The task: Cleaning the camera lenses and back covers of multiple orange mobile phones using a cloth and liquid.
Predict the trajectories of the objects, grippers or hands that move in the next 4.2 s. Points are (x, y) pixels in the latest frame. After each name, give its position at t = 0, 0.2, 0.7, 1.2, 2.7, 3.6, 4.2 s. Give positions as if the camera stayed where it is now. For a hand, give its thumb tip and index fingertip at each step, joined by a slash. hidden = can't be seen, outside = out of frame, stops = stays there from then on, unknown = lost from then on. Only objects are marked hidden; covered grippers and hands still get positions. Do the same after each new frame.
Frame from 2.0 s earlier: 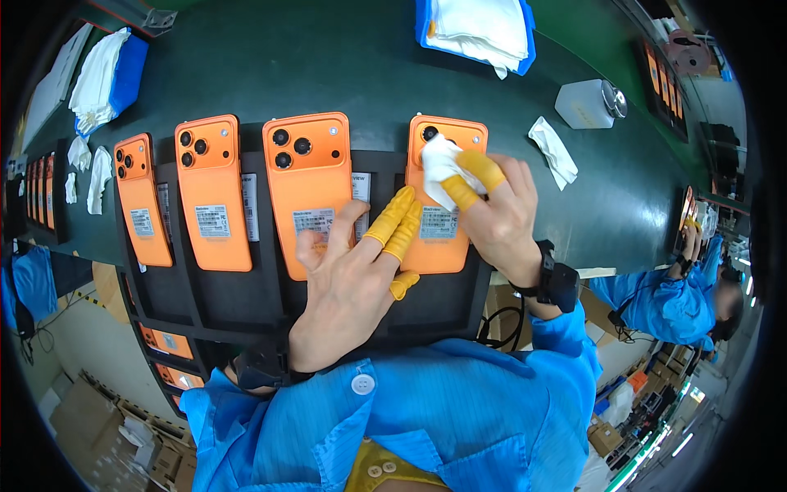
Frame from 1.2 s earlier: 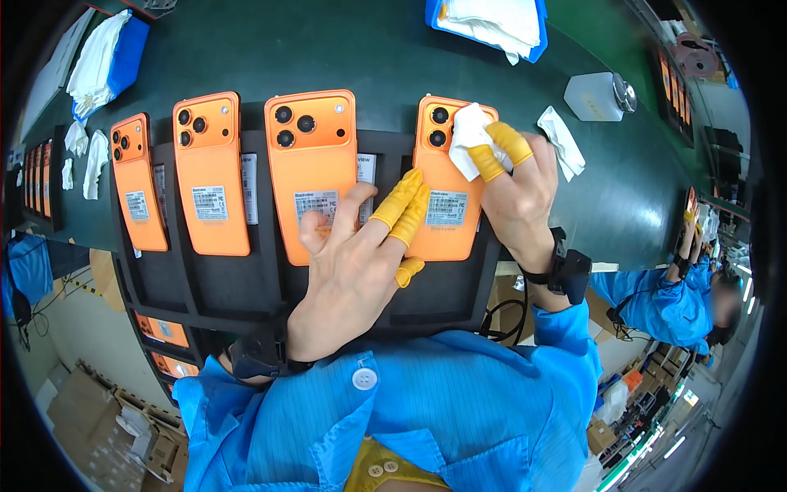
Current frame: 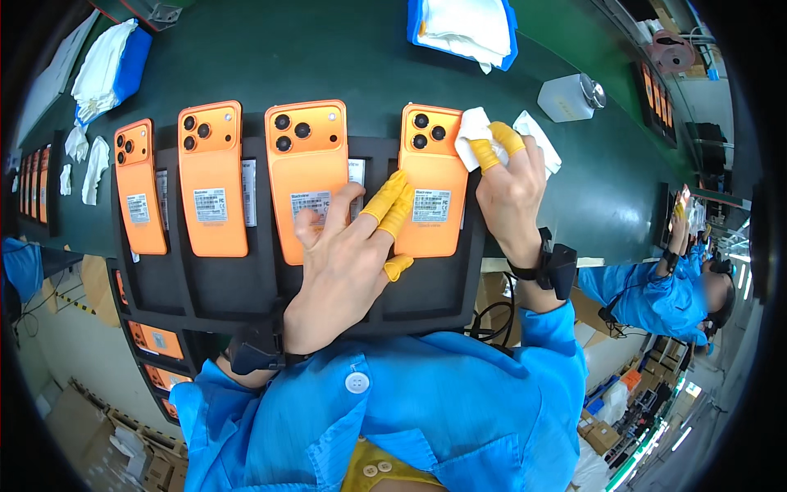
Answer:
white wiping cloth: (473, 135) (486, 175) (605, 108) (367, 141) (382, 150) (388, 142) (365, 168)
left hand: (393, 263)/(389, 212) (402, 268)/(407, 208) (422, 314)/(435, 252) (352, 278)/(339, 220) (356, 278)/(347, 229) stops
right hand: (484, 171)/(473, 149) (497, 201)/(492, 183) (607, 133)/(606, 105) (393, 171)/(377, 152) (398, 180)/(383, 159) (409, 177)/(395, 154) (390, 196)/(374, 177)

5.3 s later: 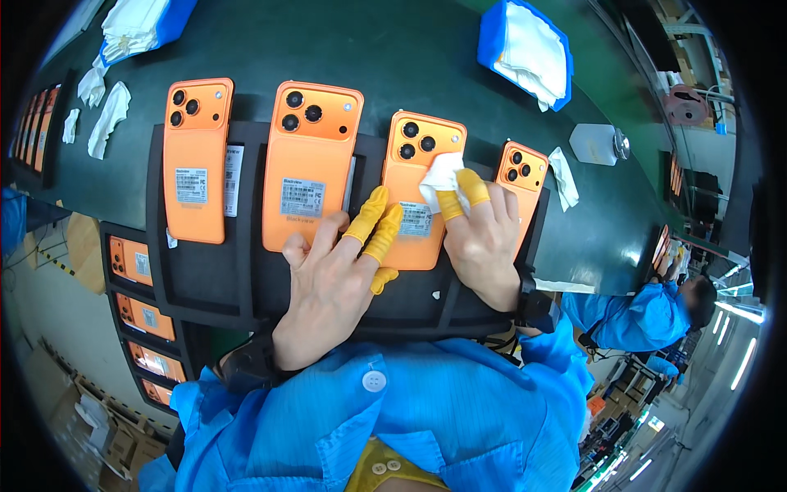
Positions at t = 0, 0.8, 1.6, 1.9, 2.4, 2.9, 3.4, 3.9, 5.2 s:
white wiping cloth: (441, 178) (616, 142) (382, 118) (383, 131) (381, 151) (384, 120) (381, 162) (396, 182) (278, 118)
left hand: (384, 275)/(386, 221) (408, 306)/(421, 254) (340, 267)/(323, 210) (340, 267)/(323, 210) (338, 270)/(321, 210) (339, 267)/(321, 204) (338, 268)/(319, 205) (346, 273)/(329, 206) (269, 258)/(223, 199)
right hand: (447, 217)/(445, 193) (613, 171)/(618, 138) (393, 151)/(385, 131) (402, 166)/(390, 145) (404, 177)/(388, 158) (402, 151)/(395, 134) (405, 196)/(395, 174) (420, 215)/(401, 191) (298, 146)/(285, 130)

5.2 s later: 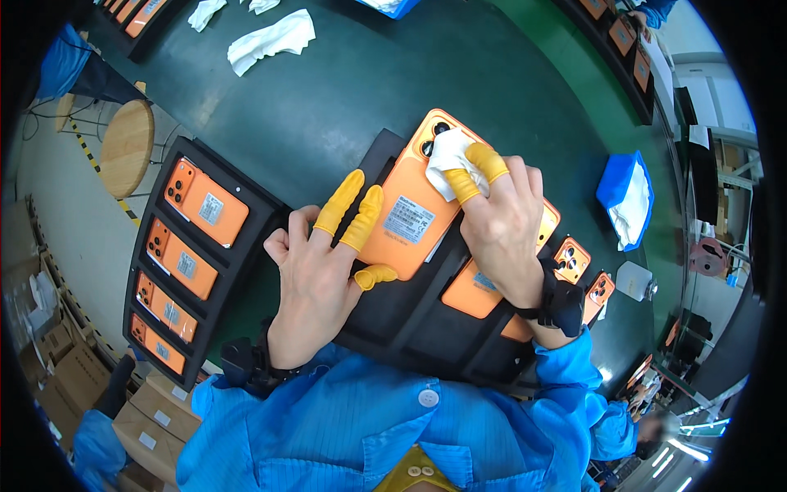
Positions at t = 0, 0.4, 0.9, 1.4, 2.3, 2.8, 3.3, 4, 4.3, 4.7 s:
white wiping cloth: (450, 160) (459, 172) (438, 175) (465, 160) (448, 186) (621, 250) (631, 187) stops
black tray of four orange phones: (473, 285) (473, 285) (473, 285) (473, 285) (473, 285) (473, 285) (462, 283) (463, 271) (468, 280) (468, 279)
left hand: (378, 275)/(369, 204) (377, 274)/(370, 201) (370, 270)/(365, 196) (369, 268)/(364, 201) (371, 266)/(367, 192) (352, 251)/(343, 175) (272, 206)/(262, 173) (277, 193)/(258, 139) (227, 190)/(206, 130) (207, 195)/(184, 134)
right hand: (461, 198)/(460, 179) (472, 204)/(470, 185) (447, 211)/(453, 202) (471, 198)/(477, 189) (449, 234)/(459, 226) (612, 268)/(636, 248) (612, 305)/(625, 291) (535, 356)/(545, 335) (538, 370)/(557, 349) (536, 373)/(554, 352)

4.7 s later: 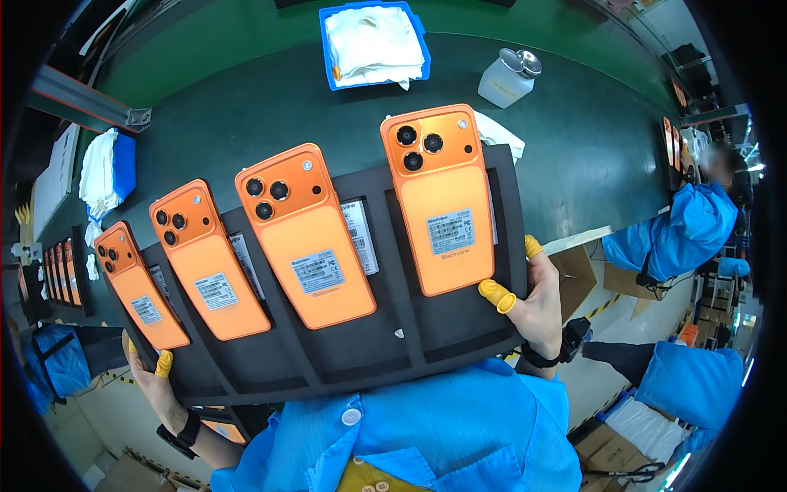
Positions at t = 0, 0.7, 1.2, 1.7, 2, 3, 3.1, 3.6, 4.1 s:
black tray of four orange phones: (280, 280) (288, 282) (293, 282) (301, 261) (314, 221) (303, 205) (302, 205) (305, 206) (308, 210)
left hand: (165, 350)/(137, 330) (167, 349)/(140, 328) (175, 348)/(148, 325) (190, 328)/(156, 308) (205, 290)/(181, 267) (209, 278)/(178, 259) stops
right hand: (479, 286)/(495, 241) (479, 286)/(495, 241) (479, 286)/(495, 242) (474, 244)/(484, 214) (480, 213)/(490, 191) (483, 148)/(483, 145) (480, 147)/(480, 141) (481, 144)/(480, 136) (486, 142)/(485, 133)

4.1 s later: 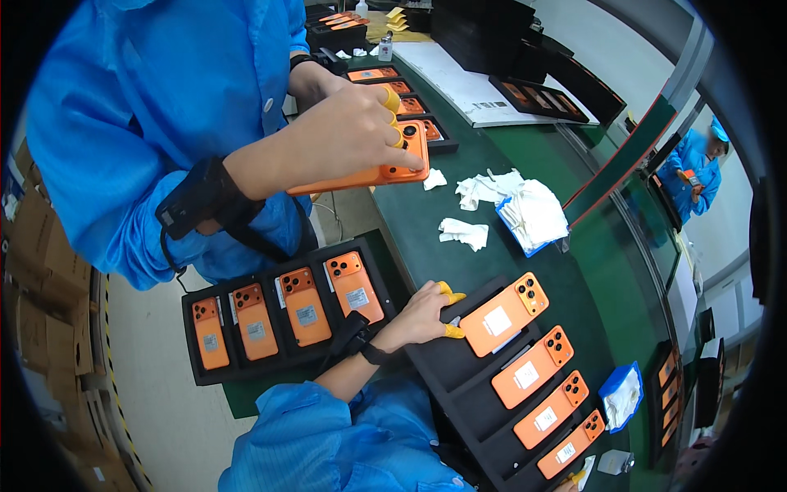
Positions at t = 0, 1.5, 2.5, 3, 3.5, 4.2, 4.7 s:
orange phone: (363, 170) (391, 211) (382, 341) (392, 349) (395, 346) (408, 356) (395, 341)
left hand: (459, 335)/(459, 296) (355, 172)/(385, 176) (372, 393)/(341, 293) (384, 394)/(372, 310) (384, 391)/(376, 308) (498, 362)/(516, 326) (475, 340)/(517, 346)
right hand: (574, 464)/(574, 460) (570, 481)/(569, 481) (568, 486)/(560, 486) (569, 482)/(556, 484) (567, 480)/(556, 484) (480, 457)/(491, 456) (469, 452)/(482, 455)

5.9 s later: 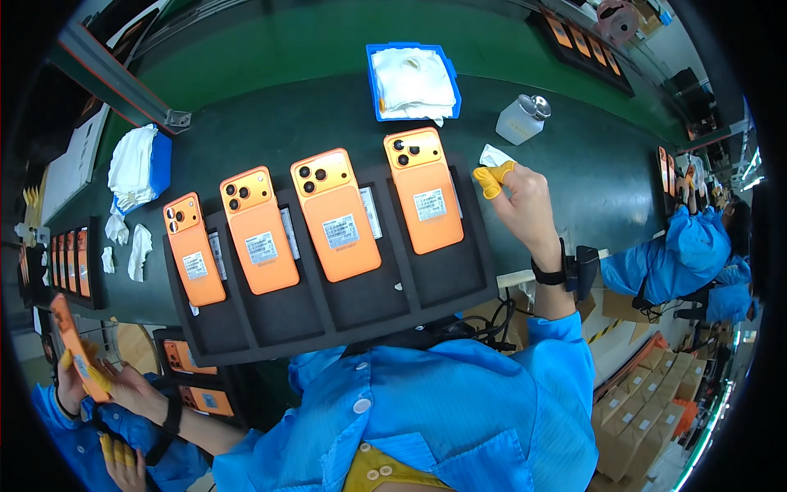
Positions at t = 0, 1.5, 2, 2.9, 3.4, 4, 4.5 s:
white wiping cloth: (406, 66) (445, 213) (412, 275) (418, 269) (404, 281) (405, 281) (418, 317)
left hand: (94, 372)/(84, 362) (369, 312)/(365, 287) (391, 286)/(394, 266) (366, 267)/(389, 255) (381, 277)/(375, 243) (375, 278)/(347, 230) (406, 310)/(407, 293)
right hand: (484, 182)/(496, 183) (452, 210)/(448, 199) (433, 278)/(425, 269) (454, 278)/(446, 255) (419, 281)/(409, 261) (439, 246)/(430, 206) (439, 321)/(431, 309)

